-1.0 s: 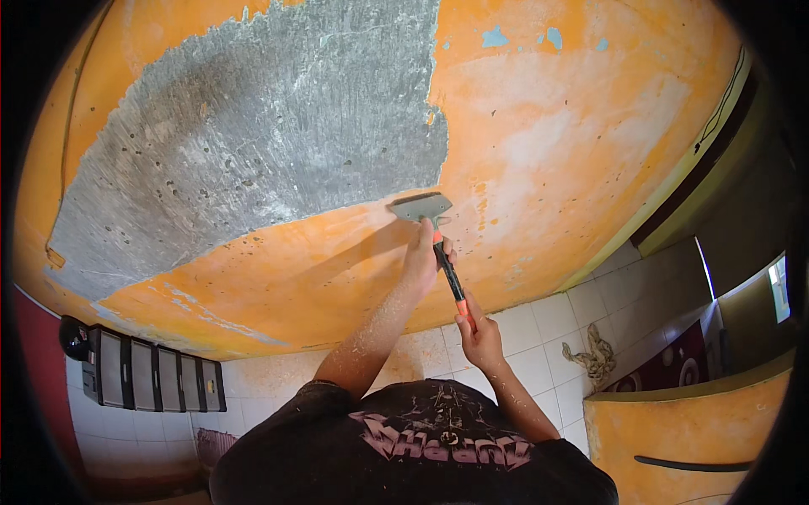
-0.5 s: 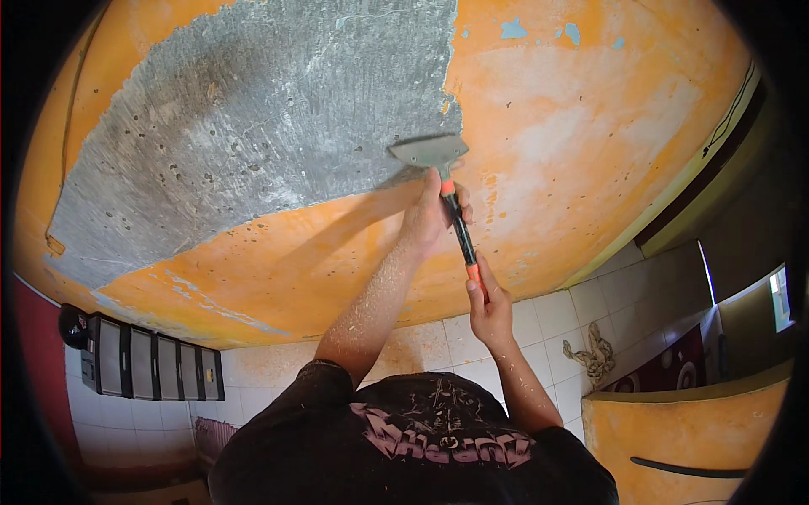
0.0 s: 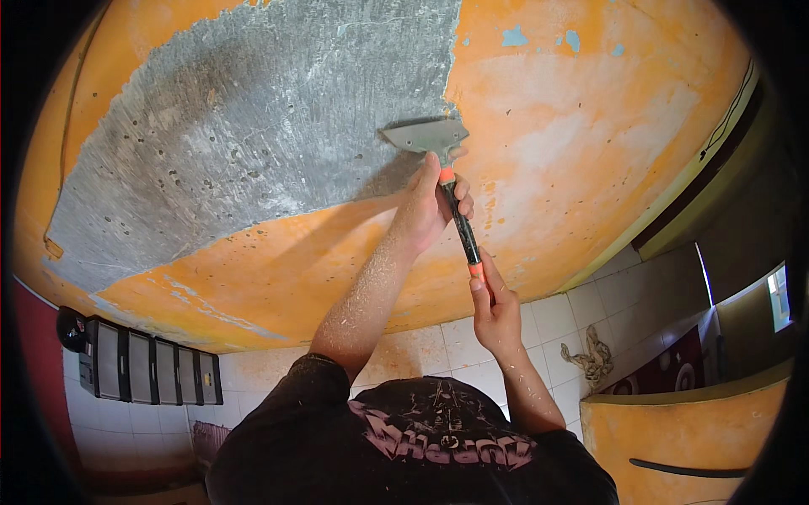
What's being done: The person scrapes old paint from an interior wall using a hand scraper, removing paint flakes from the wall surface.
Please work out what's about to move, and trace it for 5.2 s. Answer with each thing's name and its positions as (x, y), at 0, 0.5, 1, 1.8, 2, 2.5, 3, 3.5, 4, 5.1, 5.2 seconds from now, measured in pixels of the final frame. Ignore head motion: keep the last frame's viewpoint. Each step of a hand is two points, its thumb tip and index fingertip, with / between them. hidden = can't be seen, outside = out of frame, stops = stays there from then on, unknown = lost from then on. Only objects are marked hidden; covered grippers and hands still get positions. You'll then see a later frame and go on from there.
paint scraper with black and orange handle: (449, 186) (451, 197) (451, 200) (452, 187) (450, 160) (452, 167) (441, 178) (443, 171) (457, 166) (454, 198) (457, 147)
left hand: (426, 152)/(462, 152) (430, 159)/(468, 162) (428, 164)/(464, 168) (431, 142)/(469, 150) (427, 123)/(467, 128) (427, 130)/(466, 141) (421, 133)/(461, 137) (420, 132)/(459, 135) (436, 132)/(470, 140) (433, 152)/(463, 166) (438, 108)/(467, 130)
right hand: (475, 281)/(481, 251) (475, 282)/(483, 253) (473, 284)/(481, 257) (475, 277)/(481, 249) (475, 268)/(479, 243) (474, 274)/(479, 249) (469, 275)/(477, 246) (470, 274)/(476, 246) (484, 271)/(488, 244) (480, 280)/(483, 253) (492, 256)/(493, 229)

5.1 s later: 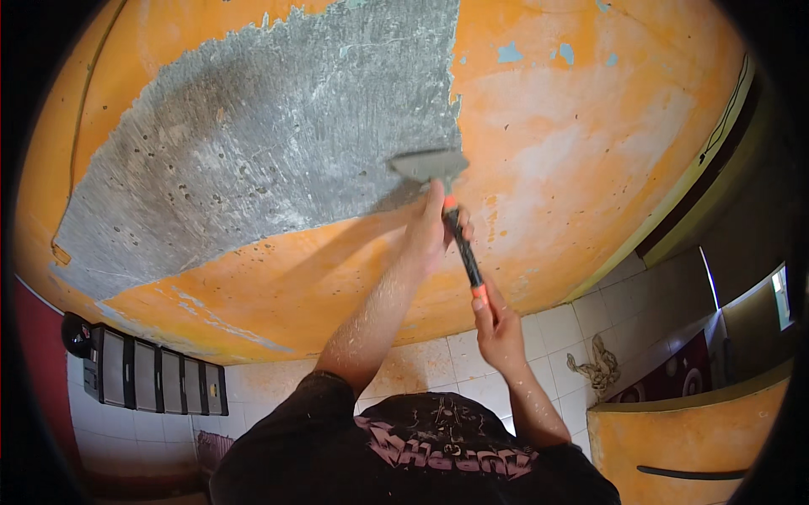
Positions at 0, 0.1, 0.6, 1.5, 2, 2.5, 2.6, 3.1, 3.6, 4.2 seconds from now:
paint scraper with black and orange handle: (453, 213) (454, 163) (469, 128) (459, 123) (458, 140) (452, 161) (465, 109) (472, 57) (473, 26) (466, 123)
left hand: (431, 169)/(461, 181) (435, 126)/(464, 146) (436, 99)/(476, 110) (435, 89)/(479, 97) (438, 106)/(468, 133) (441, 109)/(475, 129) (439, 68)/(467, 100) (443, 21)/(470, 49) outside/(480, 18) (449, 84)/(467, 113)
right hand: (480, 293)/(483, 266) (491, 270)/(492, 243) (493, 253)/(494, 230) (494, 247)/(489, 223) (489, 254)/(484, 228) (490, 261)/(487, 238) (497, 229)/(490, 207) (510, 200)/(496, 177) (520, 173)/(500, 171) (492, 239)/(480, 231)

